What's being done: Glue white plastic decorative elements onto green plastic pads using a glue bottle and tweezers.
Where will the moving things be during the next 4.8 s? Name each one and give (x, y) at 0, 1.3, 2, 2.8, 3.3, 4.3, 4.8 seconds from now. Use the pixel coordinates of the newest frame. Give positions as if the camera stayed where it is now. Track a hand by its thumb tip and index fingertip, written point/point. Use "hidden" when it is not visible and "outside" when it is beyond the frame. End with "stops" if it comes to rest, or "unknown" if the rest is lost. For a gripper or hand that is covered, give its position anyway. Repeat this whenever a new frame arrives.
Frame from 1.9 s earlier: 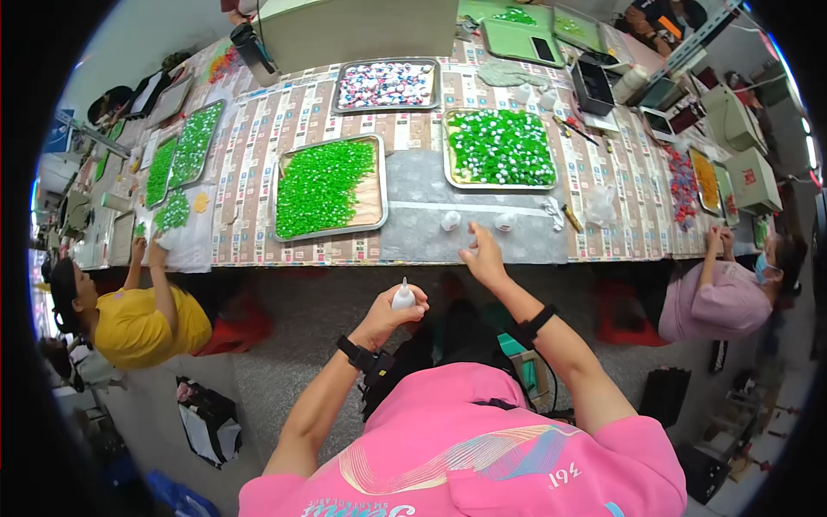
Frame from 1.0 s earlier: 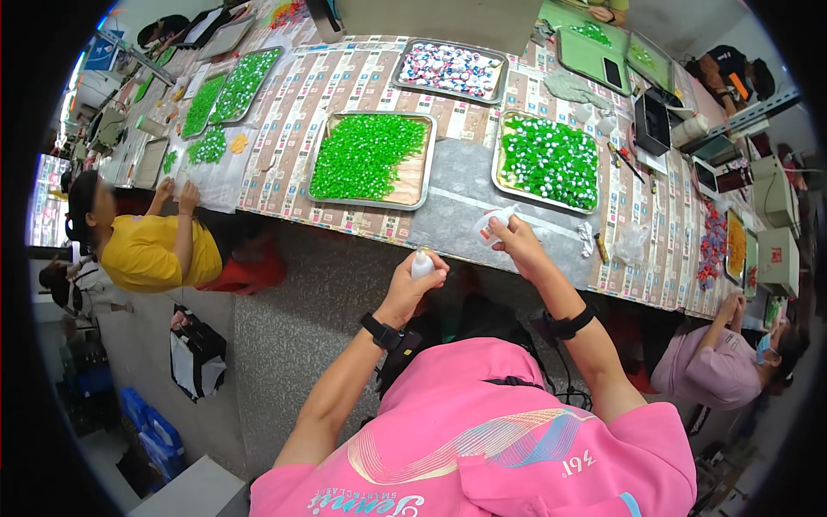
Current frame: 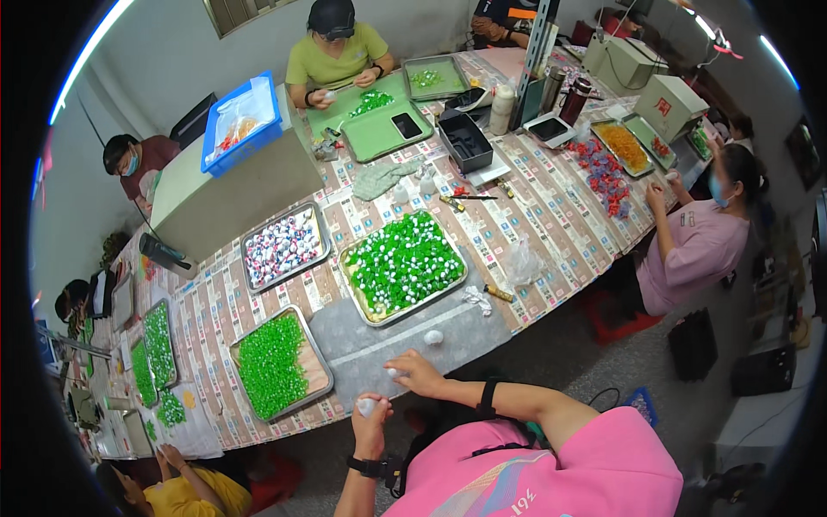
small white glue bottle: (366, 407) (381, 416) (495, 348) (530, 275) (522, 272) (511, 269) (515, 269)
yellow-handled pliers: hidden hidden hidden hidden (537, 134) (537, 134) (545, 150)
black phone on a white box: (549, 129) (549, 129) (549, 129) (549, 129) (560, 143) stops
left hand: (384, 401)/(378, 396) (399, 408)/(391, 405) (518, 348)/(511, 343) (548, 274)/(539, 271) (540, 269)/(531, 267) (530, 266)/(522, 265) (531, 261)/(523, 261)
right hand: (395, 381)/(385, 366) (424, 385)/(412, 366) (562, 176)/(559, 175) (543, 158)/(541, 161) (564, 171)/(560, 176) (538, 130)/(543, 126) (552, 109)/(553, 111)

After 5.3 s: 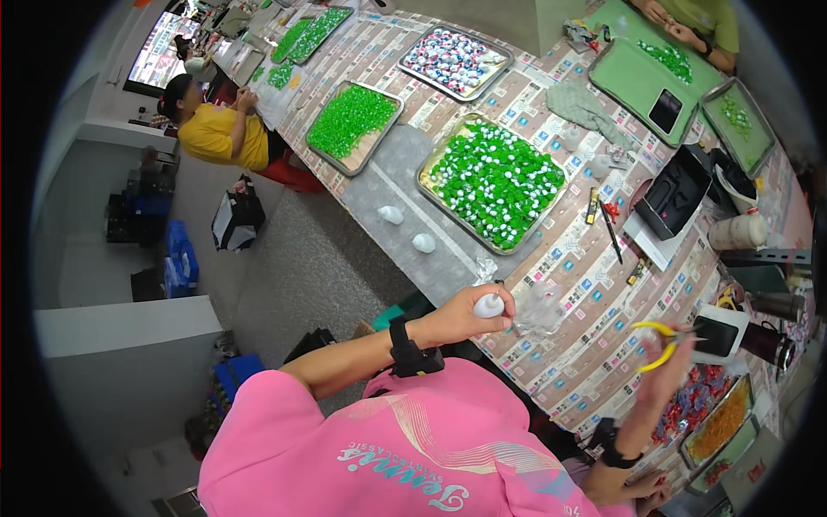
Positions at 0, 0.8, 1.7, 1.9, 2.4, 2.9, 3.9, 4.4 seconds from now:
small white glue bottle: (488, 306) (335, 241) (345, 271) (350, 278) (343, 304) (341, 288) (341, 277) (379, 295)
yellow-handled pliers: (671, 340) (369, 338) (391, 268) (395, 274) (386, 292) (379, 281) (395, 300) (416, 322)
left hand: (510, 324)/(510, 316) (346, 252)/(348, 248) (351, 271)/(346, 264) (356, 278)/(352, 272) (353, 319)/(355, 314) (354, 294)/(342, 284) (335, 296)/(347, 289) (365, 312)/(383, 311)
right hand: (690, 339)/(676, 325) (323, 338)/(329, 329) (363, 286)/(371, 259) (370, 292)/(378, 277) (369, 305)/(369, 292) (359, 298)/(367, 286) (364, 305)/(374, 294) (386, 326)/(398, 321)

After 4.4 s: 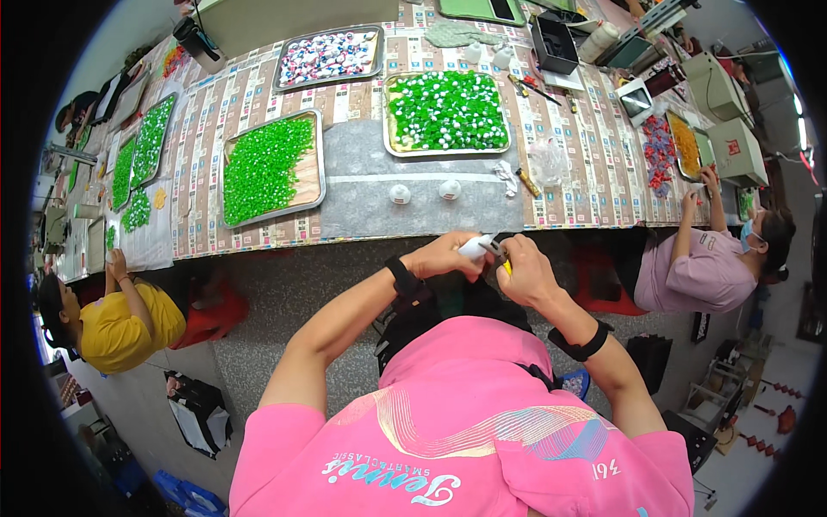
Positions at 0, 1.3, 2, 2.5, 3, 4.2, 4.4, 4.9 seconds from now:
small white glue bottle: (474, 248) (502, 238) (511, 229) (506, 236) (506, 220) (493, 204) stops
yellow-handled pliers: (500, 256) (517, 252) (531, 243) (529, 246) (522, 236) stops
left hand: (481, 272)/(489, 258) (515, 257)/(510, 244) (504, 242)/(518, 220) (508, 254)/(517, 231) (505, 234)/(505, 216) (489, 222)/(491, 196) (485, 231)/(478, 195) (430, 247)/(421, 226)
right hand: (503, 267)/(505, 253) (521, 263)/(524, 250) (531, 254)/(533, 242) (531, 252)/(533, 238) (522, 247)/(525, 241) (515, 237)/(509, 244) stops

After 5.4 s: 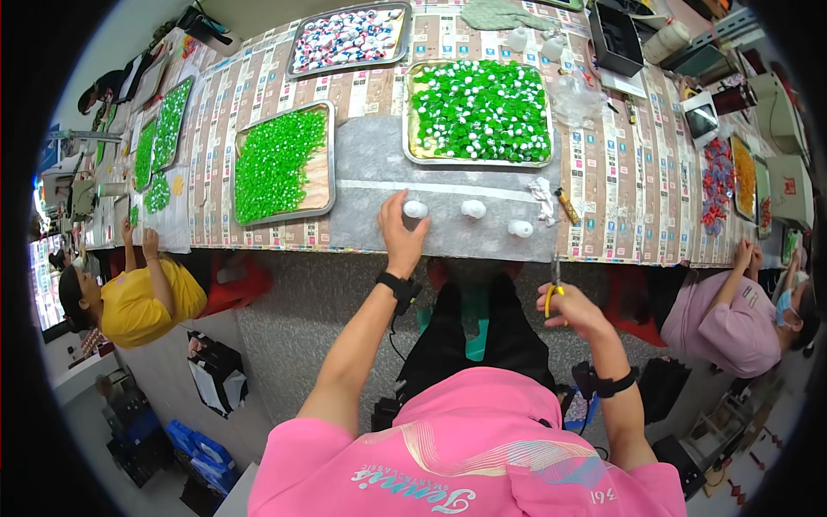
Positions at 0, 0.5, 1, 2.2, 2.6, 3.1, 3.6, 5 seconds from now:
small white glue bottle: (415, 209) (426, 245) (431, 282) (423, 297) (425, 299) (417, 288) (427, 290) (425, 276)
yellow-handled pliers: (556, 284) (488, 269) (473, 280) (473, 283) (462, 290) (466, 284) (463, 292) (470, 273)
small white nozzle cap: hidden (433, 228) (449, 264) (445, 290) (445, 289) (433, 269) (446, 274) (450, 253)
left hand: (424, 220)/(408, 197) (442, 252)/(437, 238) (446, 285)/(440, 267) (432, 297)/(430, 281) (432, 299)/(432, 282) (442, 298)/(437, 281) (439, 293)/(435, 281) (435, 296)/(434, 255)
right hand: (547, 299)/(540, 293) (491, 292)/(486, 272) (478, 298)/(479, 267) (451, 299)/(453, 293) (454, 296)/(459, 285) (468, 297)/(466, 269) (469, 304)/(467, 285) (475, 288)/(479, 283)

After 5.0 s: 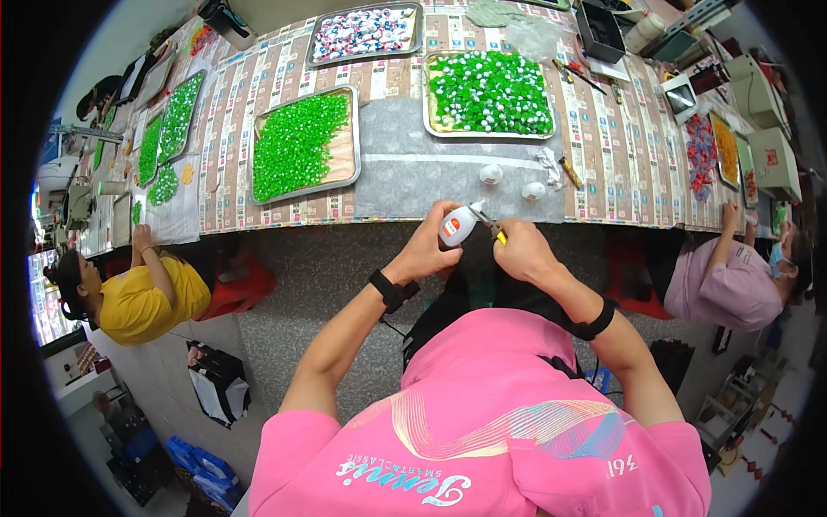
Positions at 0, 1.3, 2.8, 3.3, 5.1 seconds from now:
small white glue bottle: (457, 225) (430, 182) (471, 232) (487, 245) (557, 244)
yellow-handled pliers: (494, 227) (508, 216) (506, 243) (525, 245) (589, 237)
small white nozzle cap: (477, 207) (426, 148) (487, 217) (508, 225) (571, 225)
left hand: (465, 248)/(462, 211) (441, 210)/(454, 170) (472, 254)/(473, 225) (492, 240)/(498, 233) (568, 243)/(563, 238)
right hand: (500, 240)/(502, 237) (504, 230)/(497, 211) (516, 251)/(512, 239) (532, 255)/(525, 241) (590, 246)/(581, 232)

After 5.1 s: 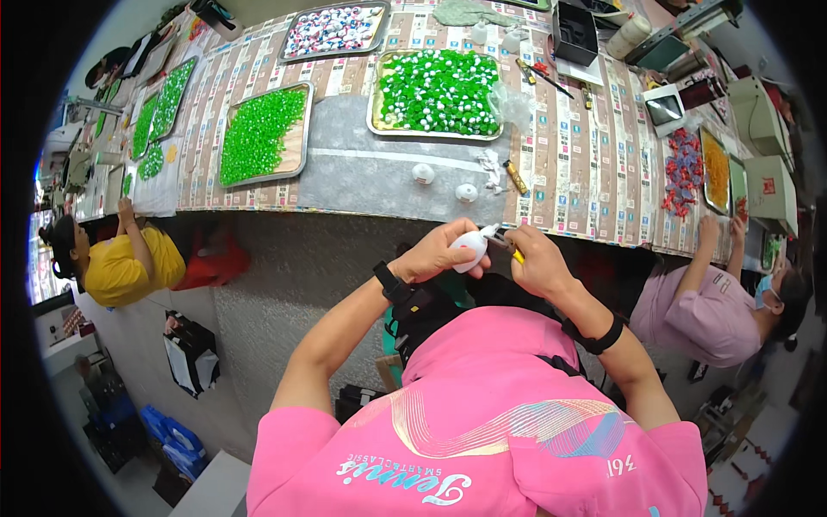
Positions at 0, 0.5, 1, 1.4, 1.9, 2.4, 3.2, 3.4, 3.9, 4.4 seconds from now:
small white glue bottle: (469, 249) (482, 241) (468, 239) (465, 236) (468, 222) (481, 225) (495, 191) (494, 188) stops
yellow-handled pliers: (509, 246) (527, 234) (546, 225) (549, 207) (564, 194) (560, 200) stops
small white nozzle cap: (490, 231) (506, 224) (517, 213) (525, 205) (532, 198) (532, 198) (532, 198) hidden hidden hidden
left hand: (478, 250)/(480, 244) (481, 247)/(496, 229) (471, 250)/(482, 234) (469, 248)/(478, 230) (480, 231)/(478, 211) (488, 236)/(479, 207) (471, 202)/(470, 180) (475, 202)/(473, 181) stops
right hand: (516, 255)/(509, 240) (536, 239)/(528, 225) (540, 235)/(542, 240) (550, 222)/(554, 218) (561, 202)/(573, 189) (502, 240)/(502, 211) (500, 201)/(496, 181) (502, 196)/(494, 178) stops

